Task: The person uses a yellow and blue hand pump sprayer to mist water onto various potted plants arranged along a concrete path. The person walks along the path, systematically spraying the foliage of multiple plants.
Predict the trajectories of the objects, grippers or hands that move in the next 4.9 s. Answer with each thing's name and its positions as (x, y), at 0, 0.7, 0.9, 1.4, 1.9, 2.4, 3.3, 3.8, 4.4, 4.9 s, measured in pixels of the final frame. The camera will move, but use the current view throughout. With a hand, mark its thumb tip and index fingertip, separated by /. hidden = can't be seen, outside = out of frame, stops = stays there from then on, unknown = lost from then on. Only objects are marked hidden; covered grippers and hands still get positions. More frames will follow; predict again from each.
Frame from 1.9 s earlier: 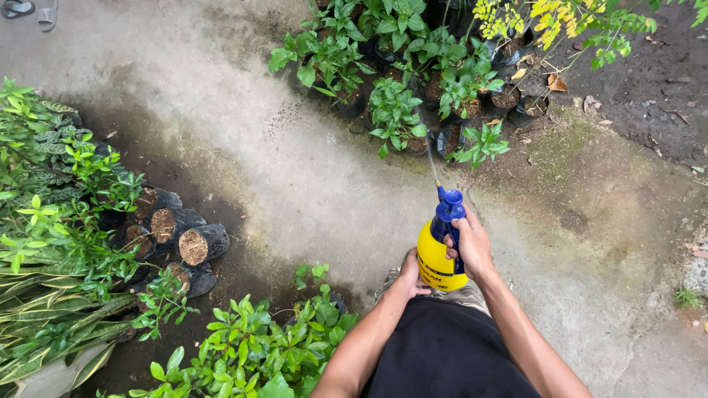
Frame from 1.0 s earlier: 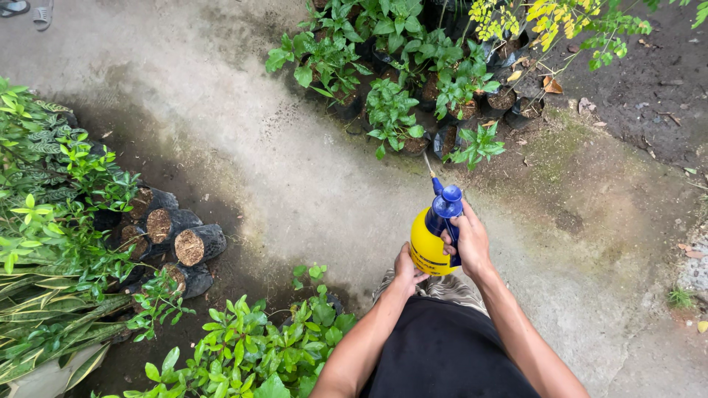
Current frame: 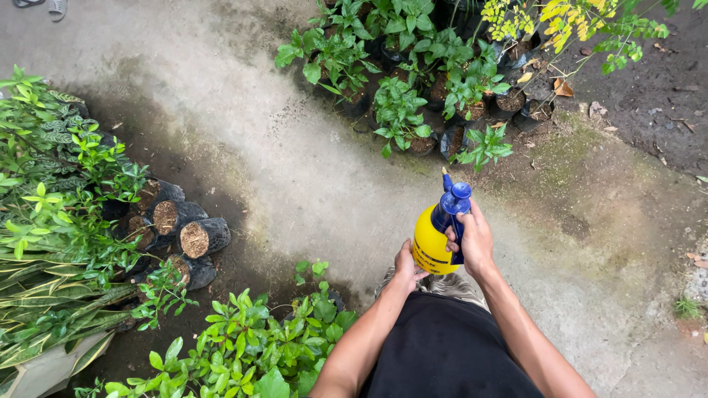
yellow and blue pump sprayer: (441, 232) (434, 232) (434, 226) (446, 235) (462, 230) (463, 238) (461, 247) (460, 252) (466, 248) (462, 237)
left hand: (408, 241)/(423, 246) (406, 240)/(417, 246) (404, 238)/(412, 239) (408, 239)/(421, 249) (418, 232)/(428, 233) (420, 234)/(429, 241) (424, 243)/(434, 251) (423, 248)/(431, 256) (426, 248)/(432, 255) (424, 240)/(431, 243)
right hand: (461, 216)/(457, 195) (450, 222)/(449, 195) (454, 221)/(453, 195) (467, 218)/(465, 198) (499, 226)/(500, 207) (501, 228)/(503, 207) (497, 234)/(498, 214) (500, 234)/(495, 219) (502, 223)/(496, 211) (494, 222)/(492, 201)

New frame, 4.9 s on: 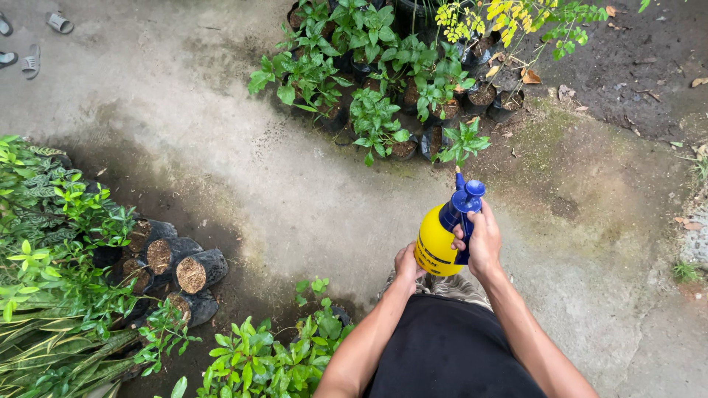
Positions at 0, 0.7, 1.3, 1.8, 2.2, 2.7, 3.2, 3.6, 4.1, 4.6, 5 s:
yellow and blue pump sprayer: (447, 234) (447, 233) (460, 241) (472, 238) (476, 238) (475, 243) (474, 244) (478, 237) (481, 241) (478, 245) (470, 248)
left hand: (414, 242)/(421, 245) (413, 243)/(421, 247) (425, 244)/(431, 250) (433, 241)/(438, 247) (436, 241)/(441, 249) (435, 245)/(440, 253) (433, 246)/(439, 255) (436, 240)/(440, 245) (439, 243)/(441, 248) (437, 245)/(440, 255) (433, 247)/(437, 260)
right hand: (472, 215)/(468, 195) (471, 205)/(464, 190) (499, 213)/(493, 205) (513, 217)/(508, 201) (518, 212)/(511, 202) (518, 213)/(512, 205) (520, 211)/(509, 207) (524, 219)/(520, 202) (531, 217)/(524, 205) (527, 220)/(522, 212) (507, 222)/(500, 214)

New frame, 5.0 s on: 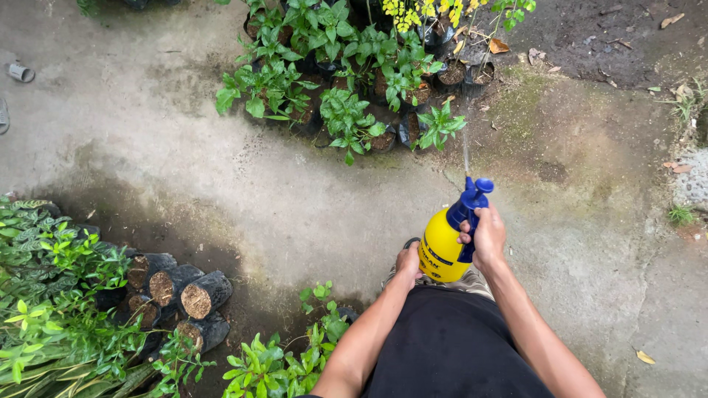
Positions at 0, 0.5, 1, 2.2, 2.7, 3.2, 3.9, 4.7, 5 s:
yellow and blue pump sprayer: (450, 238) (438, 251) (439, 265) (439, 263) (452, 267) (456, 265) (449, 254) (435, 250) (430, 233)
left hand: (417, 241)/(424, 252) (411, 244)/(421, 250) (415, 256)/(421, 257) (412, 251)/(416, 252) (416, 252)/(420, 253) (419, 252)/(421, 254) (418, 247)/(422, 247) (408, 238)/(413, 236) (405, 228)/(410, 224)
right hand: (478, 209)/(471, 203) (455, 225)/(449, 221) (451, 242)/(445, 234) (448, 241)/(443, 227) (453, 234)/(447, 229) (456, 228)/(451, 228) (450, 205)/(445, 215) (427, 217)/(420, 218) (431, 220)/(423, 202)

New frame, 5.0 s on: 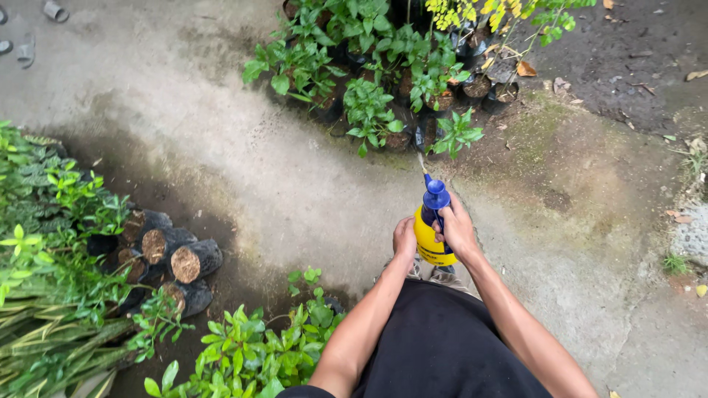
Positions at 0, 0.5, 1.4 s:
yellow and blue pump sprayer: (436, 227) (459, 207) (640, 165)
left hand: (412, 219)/(416, 217) (428, 199)/(434, 199) (579, 157)/(587, 174)
right hand: (442, 210)/(436, 193) (482, 210)/(487, 189) outside

